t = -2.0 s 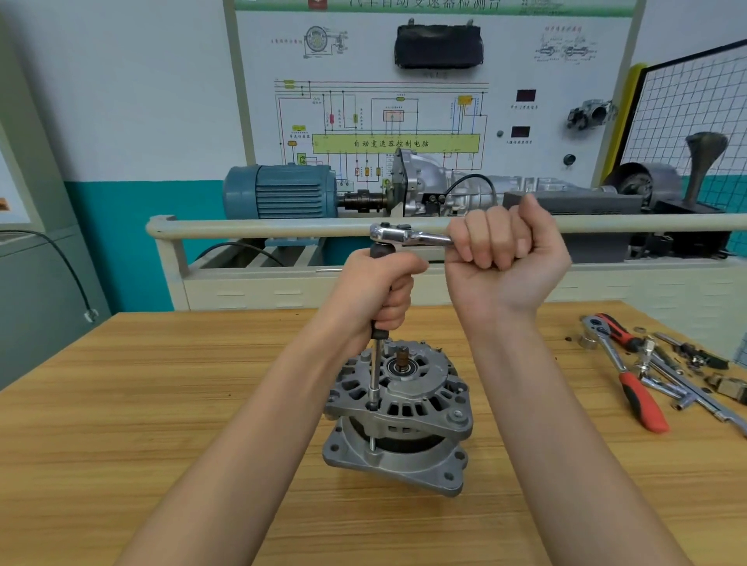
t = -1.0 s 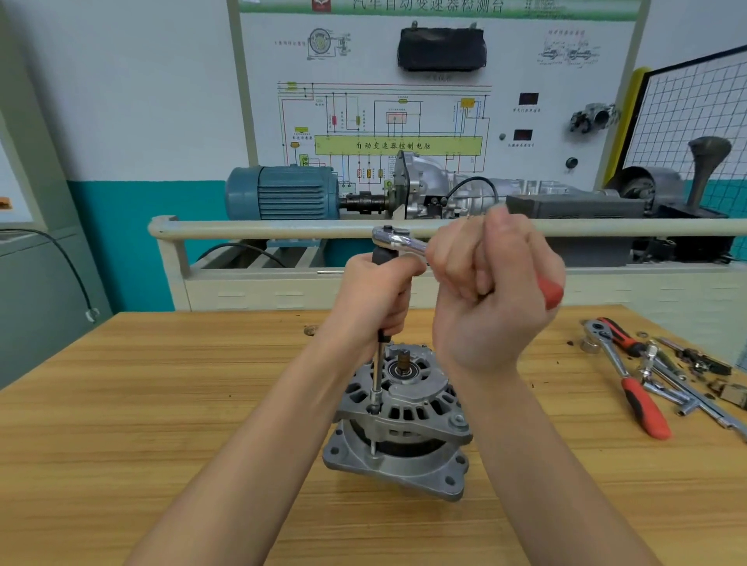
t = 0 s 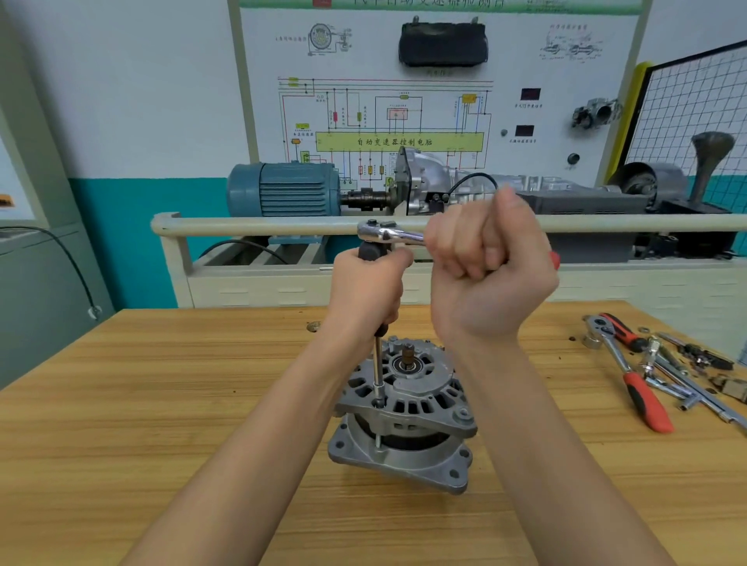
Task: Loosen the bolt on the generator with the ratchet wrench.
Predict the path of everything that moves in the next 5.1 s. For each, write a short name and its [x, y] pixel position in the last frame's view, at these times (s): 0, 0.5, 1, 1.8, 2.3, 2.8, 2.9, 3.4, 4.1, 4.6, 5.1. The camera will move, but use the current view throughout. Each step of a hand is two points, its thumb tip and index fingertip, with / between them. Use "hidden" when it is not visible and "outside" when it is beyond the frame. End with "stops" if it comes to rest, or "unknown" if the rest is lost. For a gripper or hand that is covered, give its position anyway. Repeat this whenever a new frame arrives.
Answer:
ratchet wrench with red handle: [427, 238] [440, 234] [434, 230] [436, 229] [440, 239] [447, 232] [446, 235] [433, 228] [437, 229] [428, 238] [442, 231]
left hand: [406, 266]/[386, 274] [420, 260]/[384, 276] [426, 265]/[395, 287] [427, 269]/[394, 282] [428, 266]/[404, 274] [437, 262]/[394, 277] [422, 258]/[391, 269] [427, 270]/[391, 285] [428, 267]/[392, 280] [414, 260]/[393, 271] [437, 264]/[392, 281]
right hand: [478, 191]/[497, 265] [499, 187]/[515, 246] [494, 181]/[513, 239] [498, 182]/[514, 238] [490, 199]/[493, 265] [504, 190]/[523, 242] [503, 185]/[515, 250] [492, 181]/[510, 232] [496, 178]/[516, 237] [466, 195]/[473, 258] [502, 190]/[518, 240]

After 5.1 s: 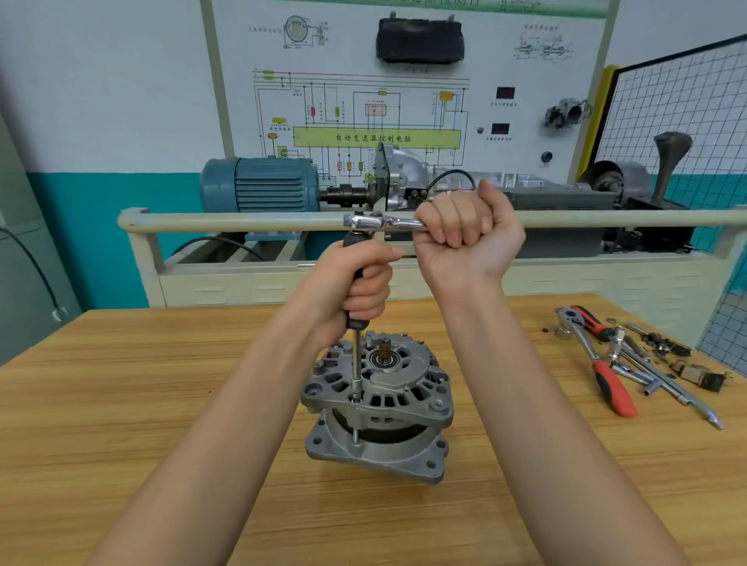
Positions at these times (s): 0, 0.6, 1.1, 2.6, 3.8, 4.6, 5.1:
ratchet wrench with red handle: [414, 224] [408, 220] [394, 230] [408, 227] [427, 227] [395, 235] [437, 232]
socket extension driver with black grip: [357, 315] [351, 316] [357, 315] [362, 314] [367, 322] [366, 330] [373, 330]
silver metal generator: [378, 407] [378, 407] [378, 407] [378, 407] [383, 426] stops
left hand: [410, 257]/[365, 274] [399, 258]/[369, 273] [386, 251]/[363, 262] [398, 254]/[370, 262] [392, 342]/[378, 354] [400, 272]/[384, 276] [436, 266]/[382, 285]
right hand: [472, 183]/[488, 232] [467, 166]/[485, 226] [433, 179]/[439, 248] [453, 177]/[460, 242] [477, 171]/[487, 232] [425, 176]/[443, 246] [494, 193]/[511, 245]

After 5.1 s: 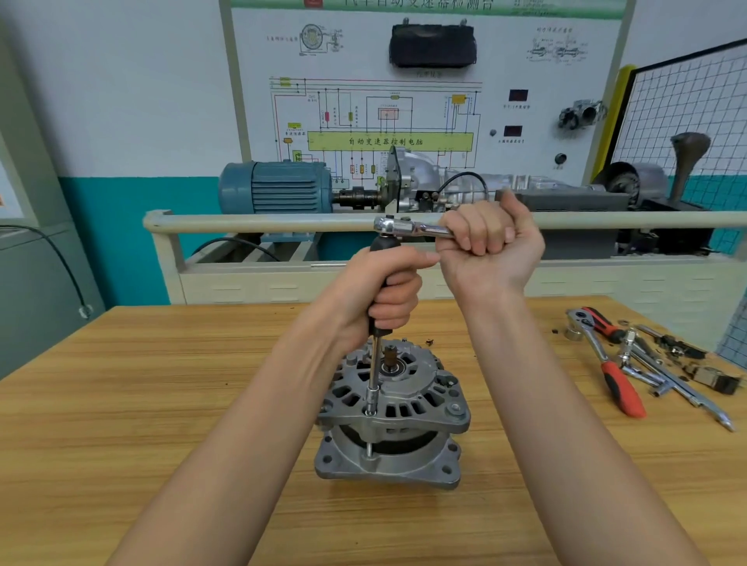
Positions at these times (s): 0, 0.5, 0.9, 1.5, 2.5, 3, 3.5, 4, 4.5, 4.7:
ratchet wrench with red handle: [441, 231] [434, 227] [430, 230] [420, 227] [427, 227] [422, 227] [418, 228] [422, 228] [424, 228] [434, 231]
socket extension driver with black grip: [379, 322] [370, 322] [369, 323] [370, 323] [368, 322] [370, 326] [371, 322] [364, 325] [369, 324] [372, 324]
left hand: [439, 263]/[387, 280] [413, 264]/[384, 278] [411, 255]/[372, 280] [425, 263]/[384, 285] [412, 261]/[371, 279] [421, 261]/[383, 282] [405, 252]/[379, 265] [415, 260]/[363, 281] [421, 269]/[385, 285] [424, 267]/[377, 283]
right hand: [495, 194]/[511, 242] [491, 166]/[514, 238] [493, 180]/[509, 239] [468, 187]/[485, 233] [487, 176]/[507, 238] [477, 178]/[495, 229] [462, 178]/[489, 247] [485, 174]/[501, 231] [478, 178]/[495, 229] [491, 187]/[505, 237]

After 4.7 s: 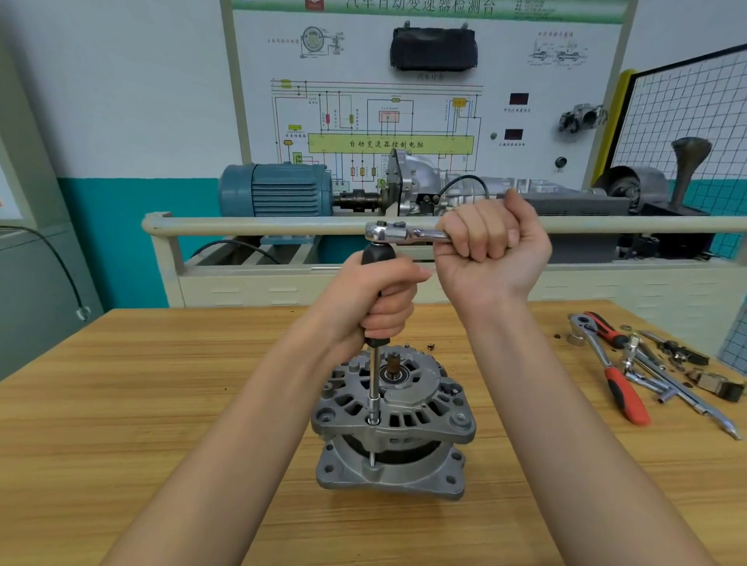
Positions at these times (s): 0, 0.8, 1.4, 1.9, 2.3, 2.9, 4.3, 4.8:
ratchet wrench with red handle: [440, 237] [436, 233] [434, 231] [438, 238] [430, 230] [432, 229] [427, 228] [414, 236]
left hand: [430, 274]/[383, 290] [426, 269]/[375, 287] [442, 277]/[388, 295] [422, 266]/[394, 293] [421, 269]/[377, 288] [431, 280]/[384, 289] [423, 275]/[381, 289] [404, 271]/[376, 284]
right hand: [498, 192]/[513, 243] [497, 190]/[512, 242] [489, 191]/[503, 241] [484, 190]/[514, 263] [493, 181]/[512, 238] [493, 184]/[509, 238] [488, 177]/[508, 233] [452, 187]/[485, 264]

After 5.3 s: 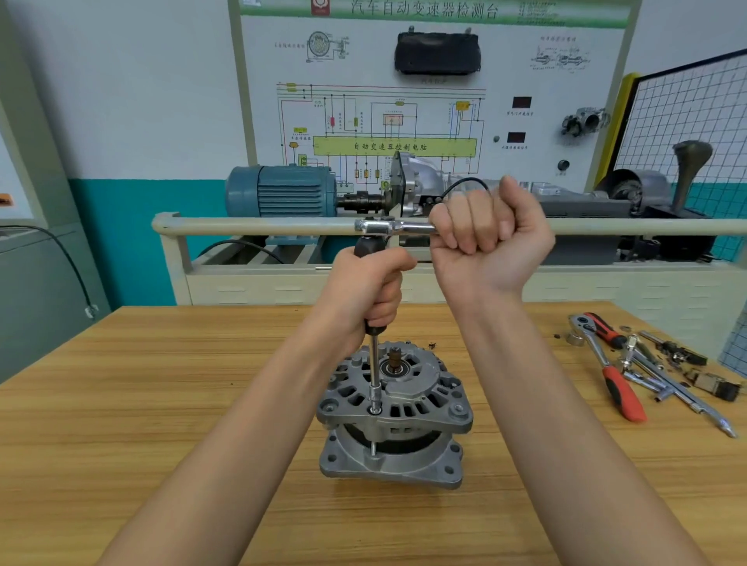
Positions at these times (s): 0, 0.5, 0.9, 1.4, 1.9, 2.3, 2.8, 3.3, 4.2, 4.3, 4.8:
ratchet wrench with red handle: [430, 228] [423, 229] [409, 233] [436, 230] [431, 233] [431, 231] [444, 231] [441, 235] [414, 235] [430, 232] [439, 233]
left hand: [412, 266]/[376, 277] [420, 271]/[383, 291] [402, 266]/[381, 274] [441, 271]/[387, 283] [413, 265]/[386, 272] [427, 271]/[381, 285] [429, 272]/[392, 284] [413, 266]/[388, 277] [409, 269]/[382, 276] [422, 275]/[387, 283] [416, 261]/[391, 270]
right hand: [487, 179]/[509, 239] [485, 177]/[502, 234] [447, 188]/[466, 260] [490, 196]/[501, 244] [481, 188]/[504, 256] [489, 191]/[504, 239] [506, 181]/[523, 244] [495, 190]/[518, 262] [451, 194]/[478, 263] [483, 180]/[510, 254] [491, 185]/[502, 256]

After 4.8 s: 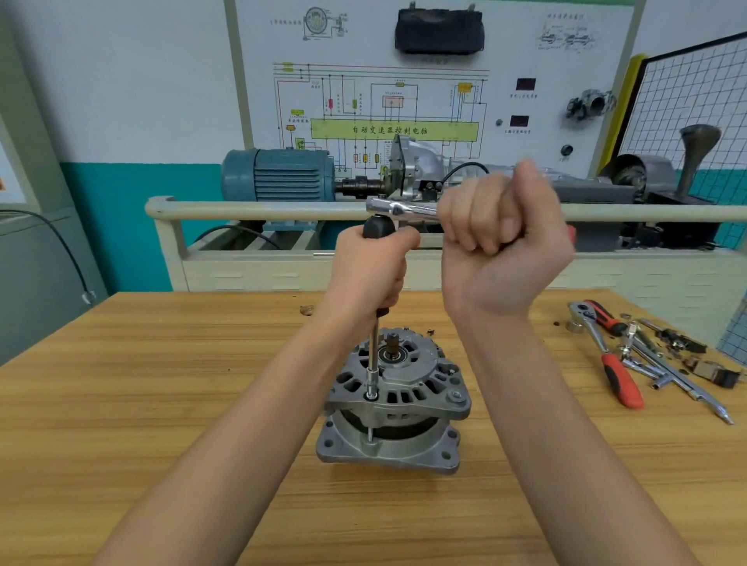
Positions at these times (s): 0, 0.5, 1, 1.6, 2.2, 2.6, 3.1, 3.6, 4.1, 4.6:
ratchet wrench with red handle: [439, 212] [455, 217] [447, 213] [443, 214] [432, 210] [415, 224] [441, 209] [436, 209] [408, 221] [427, 206]
left hand: [415, 244]/[388, 253] [430, 402]/[420, 334] [427, 413]/[411, 343] [425, 235]/[392, 251] [421, 237]/[391, 261] [401, 228]/[396, 234] [422, 249]/[383, 257] [428, 251]/[391, 263] [394, 243]/[380, 248] [414, 248]/[372, 258]
right hand: [494, 162]/[505, 236] [508, 171]/[515, 239] [499, 166]/[511, 225] [509, 163]/[526, 229] [499, 146]/[521, 220] [416, 158]/[417, 213] [501, 157]/[525, 217] [500, 158]/[522, 215] [423, 160]/[436, 217] [485, 160]/[509, 215]

